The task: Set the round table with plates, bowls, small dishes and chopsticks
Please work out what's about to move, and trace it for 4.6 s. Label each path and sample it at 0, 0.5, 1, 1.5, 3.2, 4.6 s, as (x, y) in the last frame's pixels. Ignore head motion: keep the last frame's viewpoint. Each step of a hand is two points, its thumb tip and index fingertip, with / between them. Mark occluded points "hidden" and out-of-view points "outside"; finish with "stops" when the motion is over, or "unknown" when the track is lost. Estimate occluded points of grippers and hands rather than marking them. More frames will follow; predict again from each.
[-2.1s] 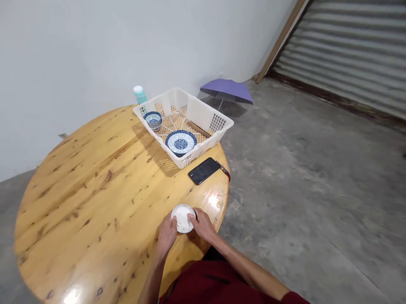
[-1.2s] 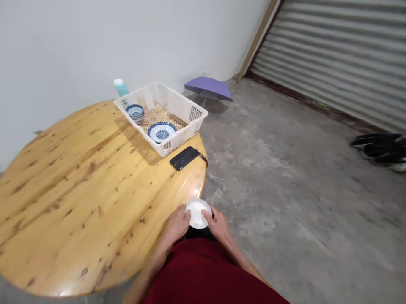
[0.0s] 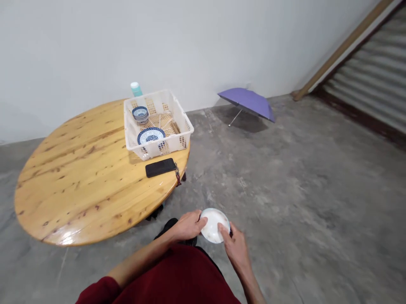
stack of small white dishes: (214, 225) (211, 174) (168, 123) (153, 117) (162, 115) (162, 115)
right hand: (220, 224)/(218, 227) (212, 169)/(212, 175) (170, 122)/(176, 129) (157, 119)/(158, 121) (162, 115)/(162, 114) (162, 115)/(163, 114)

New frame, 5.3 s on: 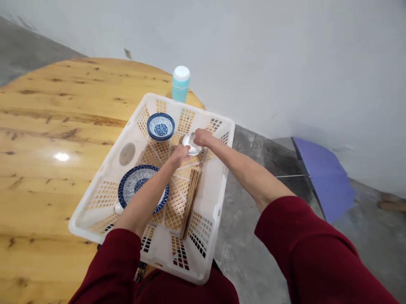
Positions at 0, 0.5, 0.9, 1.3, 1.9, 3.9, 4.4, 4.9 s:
blue and white patterned plate: (141, 188) (141, 188) (141, 188) (141, 188) (141, 188) (147, 191) (147, 192) (141, 201)
right hand: (194, 143)/(195, 138) (219, 141)/(217, 133) (234, 280)/(235, 269) outside/(199, 296) outside (161, 196)/(162, 194) (159, 195)/(160, 192) (163, 206)/(169, 203)

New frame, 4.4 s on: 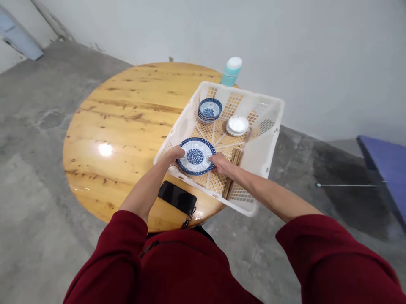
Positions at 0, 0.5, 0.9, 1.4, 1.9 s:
blue and white patterned plate: (195, 156) (207, 140) (169, 186) (63, 267) (51, 238)
right hand: (205, 159)/(207, 157) (224, 146)/(228, 146) (193, 186)/(197, 187) (82, 262)/(98, 250) (67, 234)/(82, 229)

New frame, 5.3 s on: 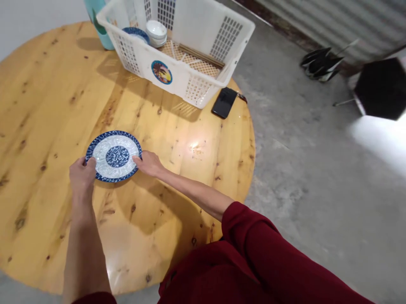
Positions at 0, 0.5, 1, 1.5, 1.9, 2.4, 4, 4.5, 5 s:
blue and white patterned plate: (115, 156) (116, 154) (119, 154) (160, 157) (198, 172) (195, 175) stops
right hand: (133, 156)/(138, 159) (139, 152)/(137, 144) (145, 154)/(139, 150) (190, 160)/(186, 163) (223, 176)/(216, 175) (219, 179)/(212, 176) (248, 173)/(244, 174) (238, 176)/(234, 175) (222, 179)/(221, 184)

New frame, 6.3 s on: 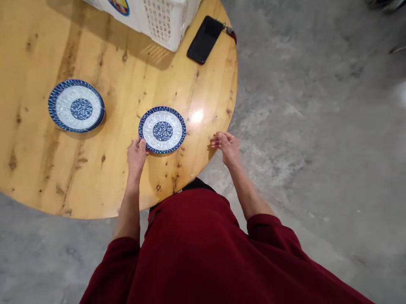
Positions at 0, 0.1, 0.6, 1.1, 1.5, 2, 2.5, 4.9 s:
blue and white patterned plate: (78, 106) (78, 106) (78, 106) (78, 106) (78, 106) (78, 106) (78, 106) (67, 133)
left hand: (145, 140)/(146, 145) (145, 145)/(146, 149) (153, 171)/(154, 170) (140, 189)/(142, 184) (112, 214)/(118, 205) (98, 205)/(104, 198) (103, 189)/(108, 184) (37, 134)/(39, 113)
right hand: (217, 130)/(215, 135) (222, 132)/(220, 135) (223, 133)/(221, 134) (221, 167)/(220, 166) (188, 202)/(188, 196) (176, 152)/(174, 158) (175, 142)/(175, 143) (91, 154)/(93, 152)

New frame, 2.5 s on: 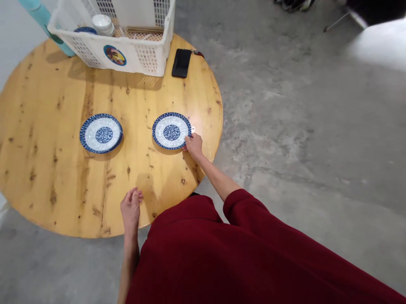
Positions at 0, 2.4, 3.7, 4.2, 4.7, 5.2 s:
blue and white patterned plate: (102, 133) (103, 149) (114, 187) stops
left hand: (137, 191)/(138, 189) (81, 156)/(81, 140) (96, 191)/(99, 180) (93, 193)/(96, 181) unknown
right hand: (185, 138)/(185, 138) (123, 160)/(125, 159) (131, 193)/(132, 192) (129, 194)/(130, 193) (130, 198)/(129, 196) (129, 196)/(128, 194)

